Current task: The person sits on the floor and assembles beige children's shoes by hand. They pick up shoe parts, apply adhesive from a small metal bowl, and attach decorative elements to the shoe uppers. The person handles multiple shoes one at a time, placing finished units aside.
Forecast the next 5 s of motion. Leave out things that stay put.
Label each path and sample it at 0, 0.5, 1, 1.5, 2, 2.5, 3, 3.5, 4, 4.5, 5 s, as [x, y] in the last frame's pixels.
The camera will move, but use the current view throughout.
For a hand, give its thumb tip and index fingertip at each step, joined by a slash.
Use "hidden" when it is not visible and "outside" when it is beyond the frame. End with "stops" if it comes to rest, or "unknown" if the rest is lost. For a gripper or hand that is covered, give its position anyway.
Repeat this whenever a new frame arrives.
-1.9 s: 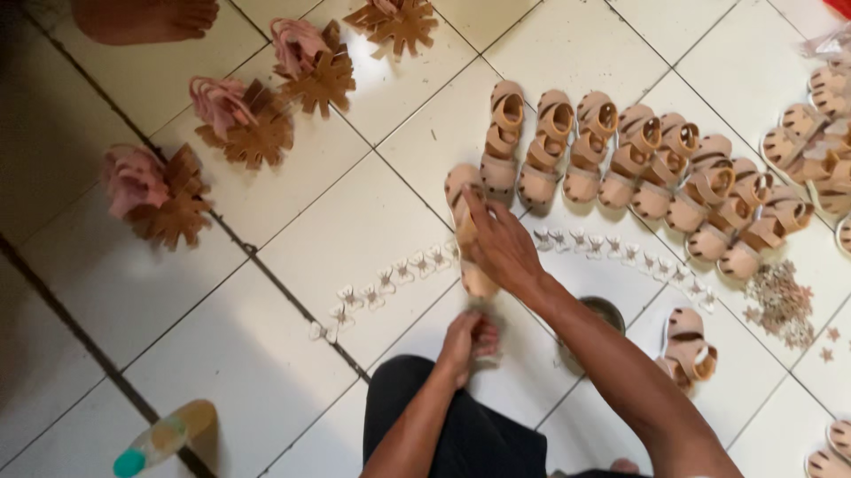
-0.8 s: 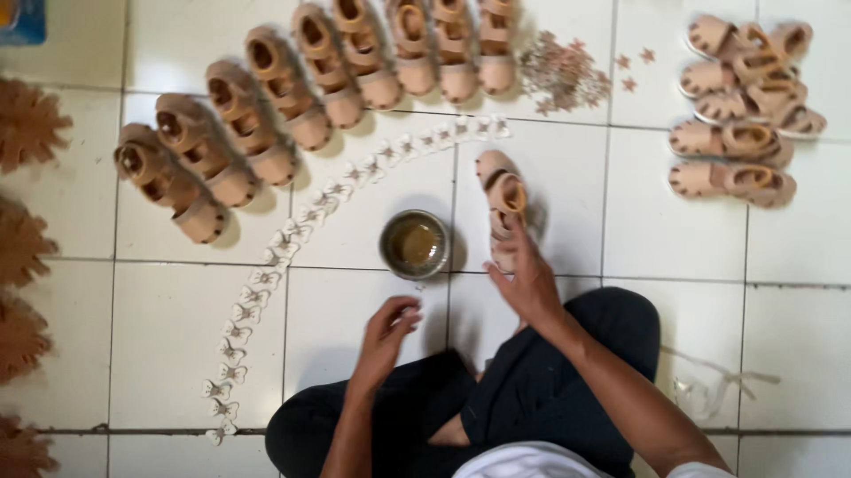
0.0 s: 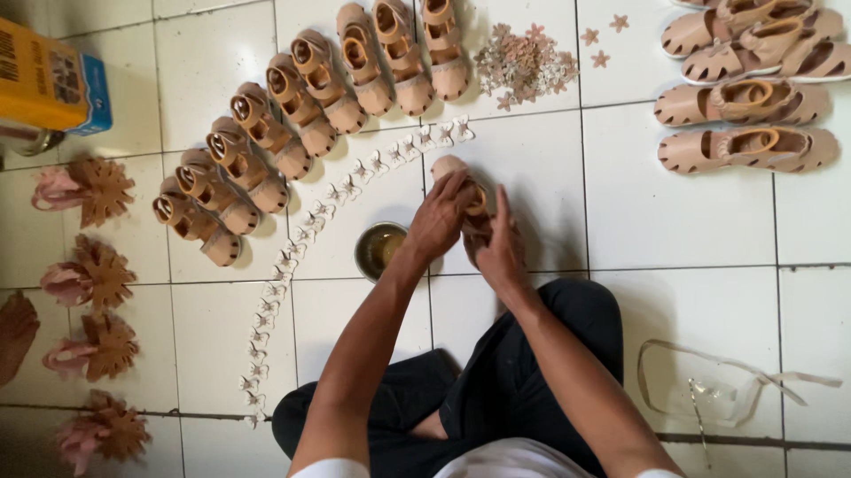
beige child's sandal: [479, 228] [424, 325] [356, 319] [390, 320] [344, 358] [361, 358] [324, 388] [303, 387] [289, 404] [296, 415] [303, 398]
beige child's sandal: [456, 183] [382, 317] [346, 304] [336, 309] [260, 368] stops
left hand: [464, 204]/[475, 187] [392, 328]/[386, 305] [354, 315]/[353, 304] [343, 314]/[341, 301] [322, 345]/[336, 312] [320, 346]/[355, 317] [286, 383]/[316, 347] [262, 384]/[295, 343] [240, 400]/[274, 350] [245, 410]/[277, 360] [258, 396]/[281, 356]
right hand: [468, 240]/[504, 191] [432, 321]/[404, 264] [384, 322]/[339, 292] [406, 322]/[369, 286] [364, 356]/[353, 279] [352, 371]/[351, 302] [388, 277]/[387, 235] [391, 270]/[410, 246] [316, 442]/[287, 391] [316, 461]/[283, 408] [324, 464]/[299, 396]

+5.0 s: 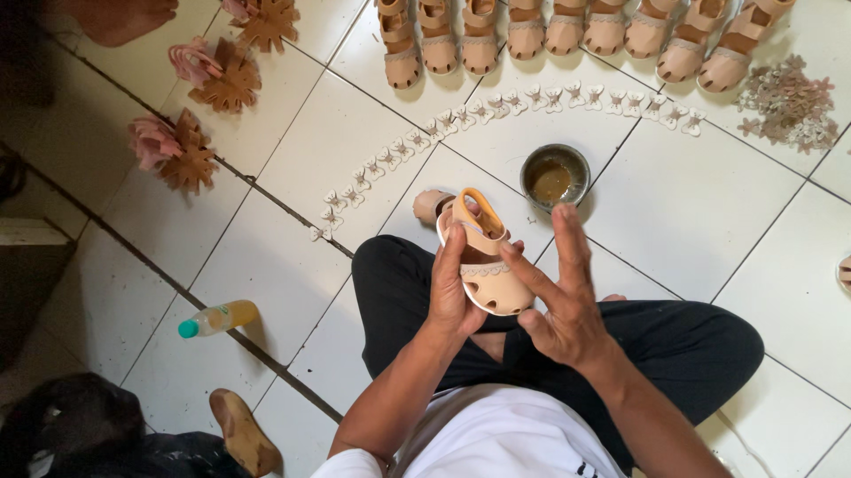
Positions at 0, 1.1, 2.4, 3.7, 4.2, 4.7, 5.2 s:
beige child's sandal: [484, 255] [522, 230] [482, 190] stops
beige child's sandal: [432, 207] [454, 215] [522, 279] [481, 312] [480, 283] [492, 290] [499, 278]
left hand: [452, 226]/[479, 207] [448, 231]/[457, 207] [521, 266]/[498, 219] [468, 280]/[486, 264] [447, 249]/[481, 228] [457, 253]/[487, 229] [478, 241]/[494, 224]
right hand: [524, 317]/[504, 249] [519, 263]/[566, 221] [536, 288]/[622, 213] [532, 209]/[548, 185] [590, 271]/[541, 248] [593, 343]/[509, 281] [581, 328]/[523, 268]

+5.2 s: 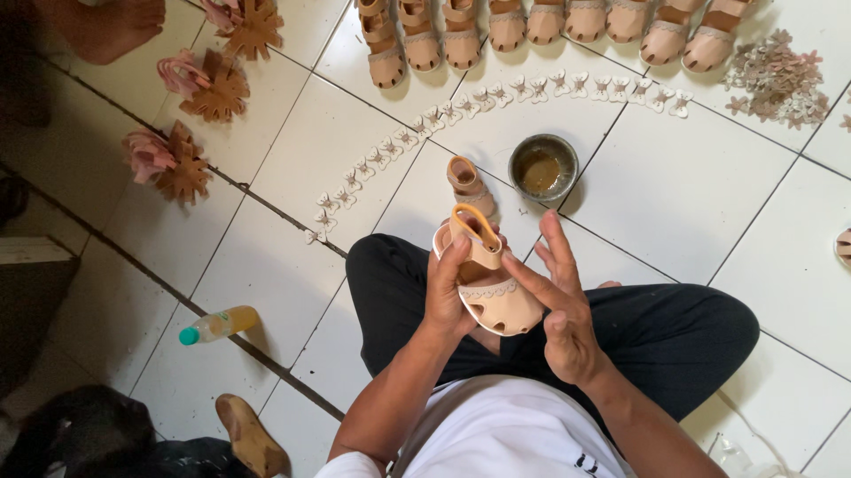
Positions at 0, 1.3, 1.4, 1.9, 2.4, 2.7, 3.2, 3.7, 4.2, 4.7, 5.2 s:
beige child's sandal: [469, 186] [469, 186] [469, 186] [469, 186] [469, 186] [471, 191] [455, 218] [448, 215] [449, 220] [413, 221] [373, 159]
beige child's sandal: [484, 272] [479, 269] [482, 269] [483, 269] [529, 273] [568, 260] [560, 255] [526, 272] [507, 277] [453, 266] [425, 207]
left hand: [461, 236]/[478, 218] [466, 233]/[473, 223] [464, 231]/[475, 221] [479, 236]/[470, 227] [505, 240]/[502, 229] [509, 213]/[451, 196] [407, 206]/[431, 188] [391, 194]/[430, 177] [410, 217]/[442, 188] [395, 222]/[415, 188] [360, 215]/[357, 197]
right hand: [561, 317]/[506, 260] [549, 320]/[526, 254] [573, 295]/[520, 255] [510, 313]/[506, 253] [525, 314]/[563, 254] [561, 297]/[612, 243] [558, 294]/[617, 228] [524, 312]/[585, 240] [497, 312]/[555, 240] [445, 265]/[476, 195] [403, 189]/[420, 121]

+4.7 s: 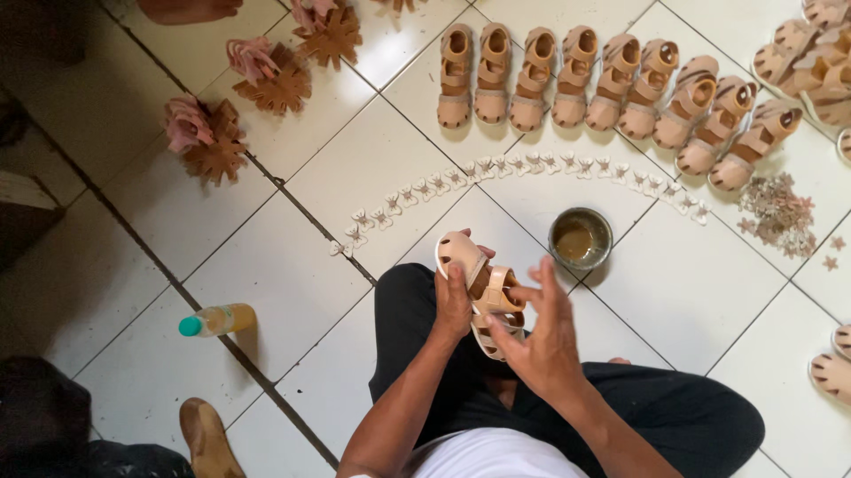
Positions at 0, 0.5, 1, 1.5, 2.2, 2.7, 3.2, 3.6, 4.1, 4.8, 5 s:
beige child's sandal: [468, 266] [433, 195] [397, 82] [404, 86] stops
beige child's sandal: [497, 319] [468, 252] [419, 134] [415, 128] stops
small metal adhesive bowl: [580, 239] [580, 239] [580, 239] [580, 239] [580, 251] [575, 250] [572, 272] [541, 276] [300, 318] [289, 364] [289, 364]
left hand: [454, 263]/[466, 233] [409, 246]/[399, 226] [449, 275]/[436, 248] [462, 272]/[444, 250] [554, 289]/[559, 216] [562, 287]/[562, 211] [567, 323]/[538, 227] [557, 322]/[506, 237] [344, 321]/[257, 311] [355, 320]/[332, 306] [516, 296]/[517, 271]
right hand: [493, 316]/[553, 260] [453, 231]/[486, 173] [406, 121]/[421, 73] [596, 255]/[604, 242] [630, 251]/[580, 249] [624, 274]/[576, 267] [591, 301]/[591, 270] [560, 301]/[573, 279] [576, 286]/[568, 317] [568, 298]/[553, 309] [581, 304]/[569, 290]

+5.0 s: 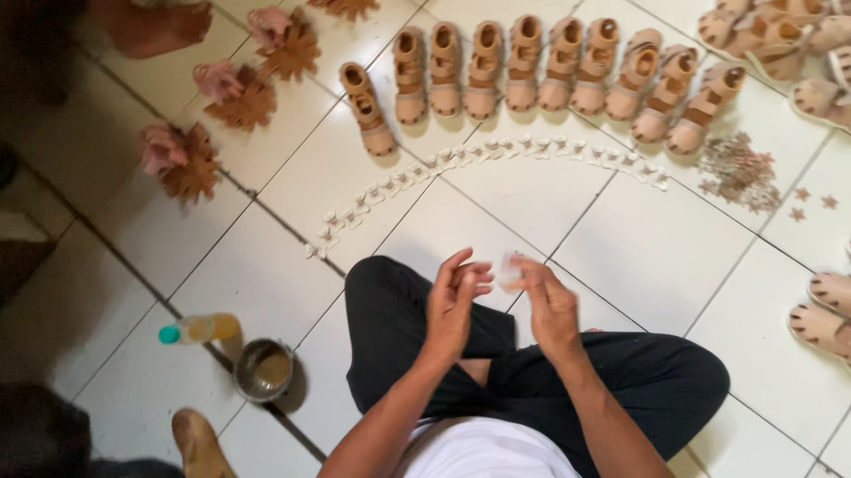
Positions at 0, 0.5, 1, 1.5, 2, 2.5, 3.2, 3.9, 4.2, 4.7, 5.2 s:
left hand: [472, 273]/[473, 250] [526, 285]/[537, 298] [524, 345]/[546, 401] [634, 376]/[649, 373] [602, 277]/[623, 278] [583, 281]/[589, 274] [546, 275]/[572, 278] [469, 260]/[493, 243] [540, 239]/[569, 261] [608, 256]/[617, 251] [547, 250]/[548, 261]
right hand: [537, 275]/[529, 265] [521, 345]/[498, 306] [578, 432]/[516, 348] [584, 441]/[640, 377] [625, 345]/[605, 276] [576, 343]/[587, 284] [538, 328]/[555, 270] [478, 331]/[478, 257] [568, 362]/[558, 282] [573, 303]/[606, 258] [537, 301]/[558, 255]

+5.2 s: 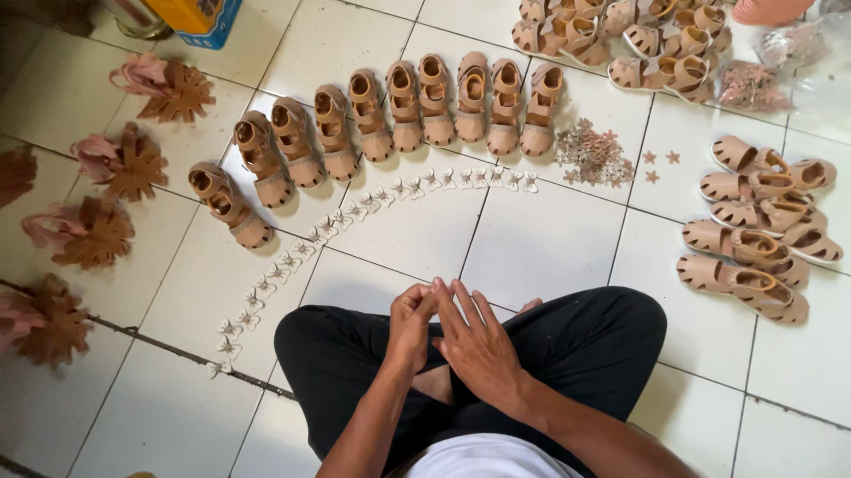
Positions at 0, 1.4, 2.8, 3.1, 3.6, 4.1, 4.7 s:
beige child's sandal: [539, 127] [539, 140] [456, 278] [459, 265] [397, 277] [375, 258] [371, 263]
beige child's sandal: [547, 84] [547, 82] [471, 239] [473, 231] [481, 239] [440, 252] [437, 259]
white butterfly decoration: [528, 182] [528, 182] [528, 182] [528, 182] [528, 182] [528, 182] [532, 199]
left hand: [438, 289]/[443, 299] [429, 291]/[426, 299] [448, 299]/[446, 276] [463, 285]/[453, 269] [401, 262]/[389, 253] [393, 265]/[375, 244] [462, 297]/[418, 262]
right hand: [438, 347]/[441, 297] [532, 113]/[564, 52] [498, 260]/[498, 255] [497, 248]/[475, 242] [474, 244]/[474, 226] [524, 206]/[535, 171] [528, 206]/[537, 180]

